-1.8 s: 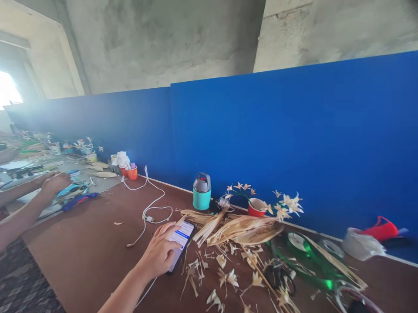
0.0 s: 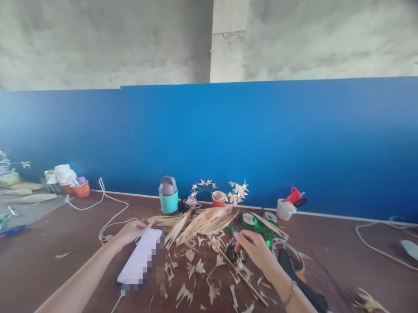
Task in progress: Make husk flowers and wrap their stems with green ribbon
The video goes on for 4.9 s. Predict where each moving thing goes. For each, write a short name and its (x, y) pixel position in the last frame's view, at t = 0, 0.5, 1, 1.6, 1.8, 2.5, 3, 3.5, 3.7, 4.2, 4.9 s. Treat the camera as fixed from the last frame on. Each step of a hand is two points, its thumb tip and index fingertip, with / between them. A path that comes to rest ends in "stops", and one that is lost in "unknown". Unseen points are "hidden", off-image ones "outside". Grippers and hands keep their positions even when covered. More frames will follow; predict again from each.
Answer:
pale husk flower: hidden (214, 243) (214, 241) (213, 246) (211, 244) (212, 250) (213, 255) (210, 248) (209, 248) (209, 248) (212, 252)
left hand: (148, 228)/(146, 230) (167, 208)/(171, 206) (210, 249)/(211, 244) (209, 243)/(212, 245) (211, 252)/(214, 256) (210, 257)/(211, 258) (210, 257)/(213, 261) (206, 250)/(208, 255) (203, 249)/(205, 250) (208, 251)/(209, 254) (207, 253)/(211, 257)
right hand: (234, 232)/(238, 250) (226, 261)/(215, 256) (222, 249)/(214, 249) (220, 245)/(222, 226) (209, 253)/(208, 253) (214, 257)/(210, 261) (215, 261)/(211, 262) (220, 257)/(216, 260) (217, 257)/(217, 270) (210, 261)/(212, 266) (218, 255)/(222, 262)

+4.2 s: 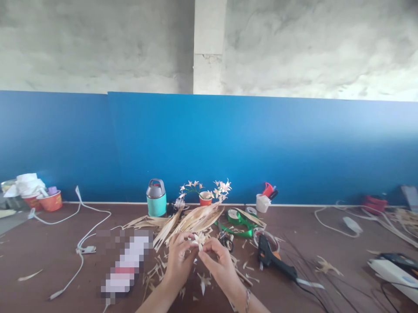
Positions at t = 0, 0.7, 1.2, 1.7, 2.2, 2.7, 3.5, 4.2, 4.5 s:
pale husk flower: (199, 242) (202, 244) (203, 245) (206, 251) (209, 256) (204, 240) stops
left hand: (198, 245)/(199, 249) (197, 248)/(201, 251) (198, 248)/(201, 252) (201, 253)/(206, 254) (203, 254)/(206, 256) (195, 247)/(195, 251) (198, 250)/(198, 255) stops
right hand: (201, 252)/(203, 257) (207, 244)/(211, 251) (209, 244)/(209, 248) (209, 246)/(211, 253) (211, 246)/(210, 251) (209, 247)/(207, 245) (211, 248)/(207, 251) (212, 251)/(206, 240) (211, 248)/(205, 247)

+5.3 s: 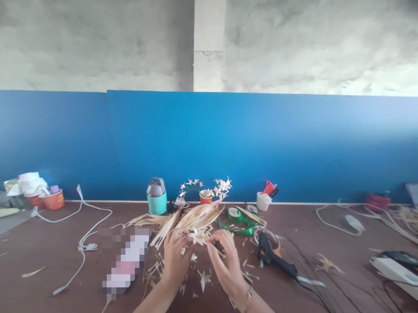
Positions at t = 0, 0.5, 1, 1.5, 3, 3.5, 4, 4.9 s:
pale husk flower: (198, 237) (197, 239) (198, 241) (203, 247) (177, 214) (172, 209) (181, 225) (176, 214)
left hand: (193, 241)/(194, 244) (193, 242)/(195, 246) (195, 244)/(198, 247) (199, 249)/(203, 255) (183, 229)/(181, 230) (178, 224)/(178, 227) (185, 238)/(183, 239) (179, 230)/(178, 232)
right hand: (212, 244)/(209, 246) (202, 248)/(206, 256) (205, 244)/(203, 246) (202, 249)/(207, 255) (213, 265)/(201, 258) (217, 241)/(210, 241) (222, 250)/(213, 250) (229, 245)/(226, 247)

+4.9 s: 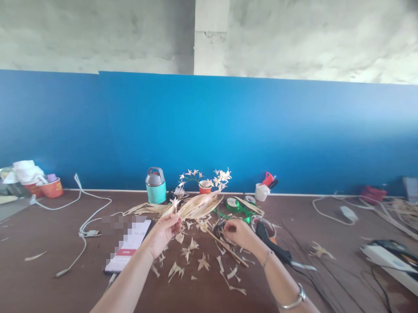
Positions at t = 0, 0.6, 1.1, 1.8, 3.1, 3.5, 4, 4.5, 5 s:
pale husk flower: (175, 203) (189, 225) (199, 229) (197, 231) (196, 230) (197, 231) (197, 231) (202, 237) (204, 242)
left hand: (178, 218)/(177, 221) (191, 225)/(191, 230) (203, 235)/(201, 241) (201, 234)/(198, 238) (194, 230)/(195, 235) (193, 231)/(194, 237) (194, 230)/(196, 235) (198, 237)/(201, 243) (202, 241)/(206, 247)
right hand: (227, 233)/(224, 235) (211, 237)/(207, 236) (203, 232)/(201, 232) (206, 236)/(202, 240) (198, 237)/(202, 246) (207, 228)/(208, 238) (202, 235)/(206, 240) (206, 232)/(210, 237) (206, 234)/(210, 239)

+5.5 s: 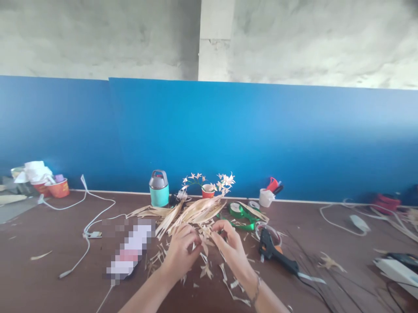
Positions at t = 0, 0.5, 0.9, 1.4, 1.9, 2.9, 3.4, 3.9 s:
left hand: (200, 242)/(200, 248) (198, 238)/(198, 245) (198, 239)/(196, 246) (199, 232)/(197, 240) (202, 236)/(200, 243) (190, 237)/(195, 236) (187, 241)/(190, 238) (185, 245)/(193, 237)
right hand: (213, 235)/(213, 236) (207, 245)/(203, 247) (203, 251)/(200, 254) (203, 245)/(203, 249) (203, 244)/(204, 252) (207, 253)/(206, 259) (209, 249)/(206, 254) (211, 242)/(210, 248)

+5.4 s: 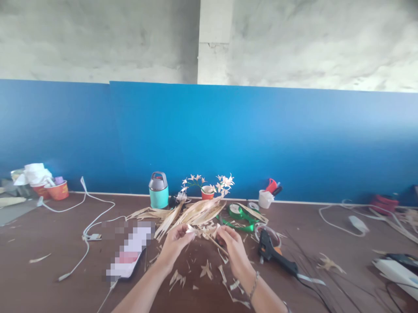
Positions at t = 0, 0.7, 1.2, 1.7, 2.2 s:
pale husk flower: (190, 229) (190, 229) (195, 234) (197, 231) (200, 236)
left hand: (195, 233)/(192, 235) (195, 233)/(190, 235) (198, 238)/(194, 238) (195, 231)/(197, 237) (202, 240)/(197, 246)
right hand: (218, 228)/(218, 236) (220, 233)/(219, 229) (209, 242)/(206, 246) (209, 236)/(206, 239) (203, 243)/(201, 248)

